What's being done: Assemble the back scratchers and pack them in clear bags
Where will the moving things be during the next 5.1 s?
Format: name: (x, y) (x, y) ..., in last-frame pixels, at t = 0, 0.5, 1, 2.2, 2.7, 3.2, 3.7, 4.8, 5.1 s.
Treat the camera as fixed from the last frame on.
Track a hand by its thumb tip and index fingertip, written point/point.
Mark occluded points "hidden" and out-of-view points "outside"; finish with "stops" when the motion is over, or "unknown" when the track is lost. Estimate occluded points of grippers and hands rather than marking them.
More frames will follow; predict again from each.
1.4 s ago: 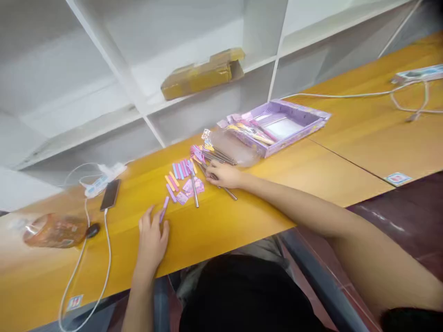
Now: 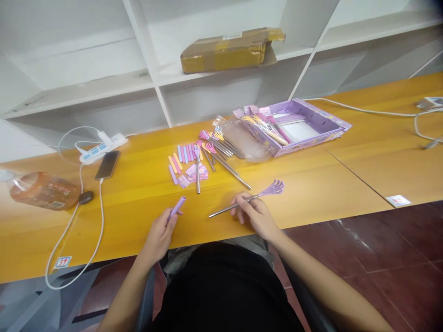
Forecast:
purple handle grip: (177, 207) (187, 220) (190, 222) (187, 229) (188, 228) (189, 228) (185, 228) (184, 230) (188, 229)
telescopic scratcher rod with purple claw: (246, 200) (247, 202) (244, 204) (242, 212) (244, 211) (247, 213) (235, 212) (213, 223) (213, 224)
left hand: (176, 214)/(181, 215) (185, 222)/(187, 228) (188, 224)/(191, 226) (193, 229)/(189, 235) (194, 227)/(186, 236) (196, 228)/(185, 236) (196, 229)/(183, 236) (195, 229)/(184, 235) (194, 230)/(188, 235)
right hand: (238, 197)/(235, 208) (244, 193)/(239, 202) (240, 198)/(236, 205) (241, 205)/(232, 215) (243, 206)/(231, 209) (274, 192)/(278, 187) (255, 195)/(251, 197) (234, 211)/(226, 203) (244, 211)/(231, 214)

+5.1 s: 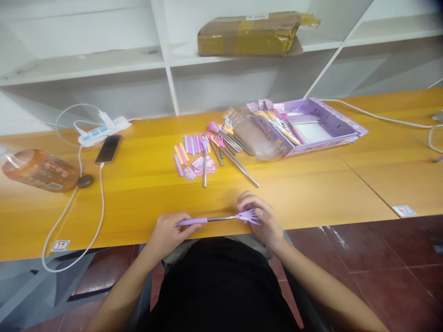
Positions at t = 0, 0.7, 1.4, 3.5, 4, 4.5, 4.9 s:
purple handle grip: (192, 221) (197, 228) (197, 231) (119, 224) (113, 227) (130, 233) (169, 238)
telescopic scratcher rod with purple claw: (221, 219) (234, 226) (231, 232) (251, 214) (236, 216) (226, 219) (224, 227)
left hand: (198, 223)/(191, 227) (201, 227)/(195, 230) (205, 232)/(195, 233) (124, 212)/(115, 231) (117, 212)/(113, 232) (142, 220)/(133, 238) (178, 224)/(170, 244)
right hand: (256, 208)/(240, 209) (247, 233)/(235, 230) (242, 239)/(232, 245) unknown

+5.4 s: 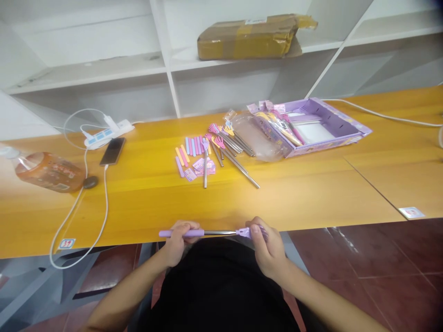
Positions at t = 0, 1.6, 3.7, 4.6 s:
purple handle grip: (181, 233) (97, 240) (184, 232) (158, 218)
telescopic scratcher rod with purple claw: (221, 232) (227, 220) (219, 225) (217, 211)
left hand: (193, 221)/(183, 239) (111, 224)/(96, 247) (195, 218)/(194, 233) (170, 208)/(163, 222)
right hand: (250, 225)/(252, 240) (341, 196)/(340, 206) (245, 211)/(243, 222) (267, 200)/(263, 209)

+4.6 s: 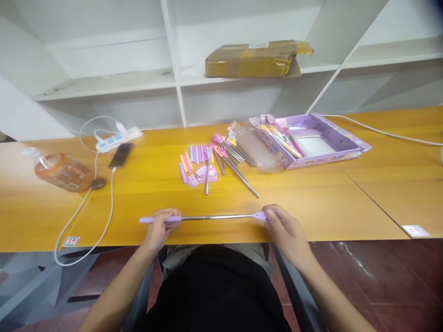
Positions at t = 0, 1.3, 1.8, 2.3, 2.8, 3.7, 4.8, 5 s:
purple handle grip: (161, 219) (107, 229) (164, 218) (179, 225) (199, 218) (197, 218) (199, 226) (203, 225)
telescopic scratcher rod with purple claw: (218, 217) (224, 223) (219, 213) (214, 221) (233, 203) (208, 189) (215, 194) (220, 197)
clear plastic bag: hidden hidden hidden hidden hidden (254, 139) (180, 212) (186, 215)
left hand: (173, 211)/(165, 224) (124, 216)/(120, 231) (180, 208)/(173, 224) (194, 210)/(189, 229) (196, 220)/(197, 217) (197, 213)/(201, 223) (217, 254)/(211, 239) unknown
right hand: (267, 209)/(263, 218) (328, 209)/(326, 218) (269, 199)/(264, 207) (238, 212)/(236, 215) (259, 183)/(253, 191) (261, 154)/(266, 146) (217, 219)/(213, 222) (218, 220)/(213, 227)

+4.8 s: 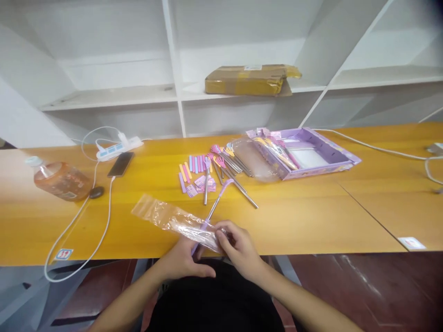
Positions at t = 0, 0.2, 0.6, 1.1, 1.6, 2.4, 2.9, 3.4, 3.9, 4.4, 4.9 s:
purple handle grip: (199, 238) (202, 238) (210, 237) hidden hidden hidden hidden hidden (224, 239) (211, 232) (207, 232)
telescopic scratcher rod with purple claw: (215, 205) (220, 208) (233, 217) (227, 231) (223, 233) (220, 224) (220, 229) (217, 232) (200, 233) (181, 221) (177, 217)
clear plastic bag: (180, 223) (185, 227) (200, 245) (170, 222) (167, 221) (166, 223) (170, 223) (175, 225) (173, 223) (168, 212) (158, 204)
right hand: (217, 231)/(213, 234) (218, 232)/(213, 239) (224, 221)/(218, 226) (234, 236)/(228, 244) (230, 234)/(237, 242) (230, 230)/(231, 233) (230, 233)/(233, 237) (228, 235)/(231, 239) (217, 241)/(218, 243) (220, 233)/(219, 238) (219, 242)/(213, 242)

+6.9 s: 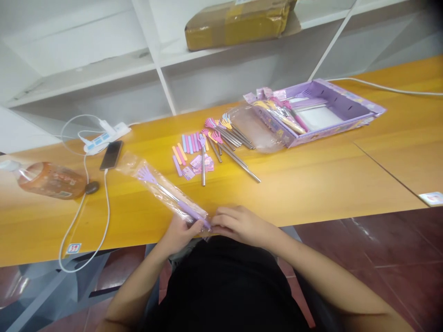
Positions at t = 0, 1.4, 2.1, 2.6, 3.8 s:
purple handle grip: (195, 215) (205, 213) (207, 221) (207, 219) (205, 223)
telescopic scratcher rod with purple claw: (169, 194) (192, 187) (202, 191) stops
clear plastic bag: (164, 190) (186, 180) (199, 184) (196, 183) (200, 187)
left hand: (205, 219)/(206, 224) (214, 230)/(207, 214) (214, 225)/(208, 222) (210, 222)/(210, 218) (201, 218)/(203, 218)
right hand: (214, 231)/(212, 226) (213, 226)/(216, 230) (211, 225)/(212, 228) (216, 223)/(218, 230) (213, 221)/(211, 226)

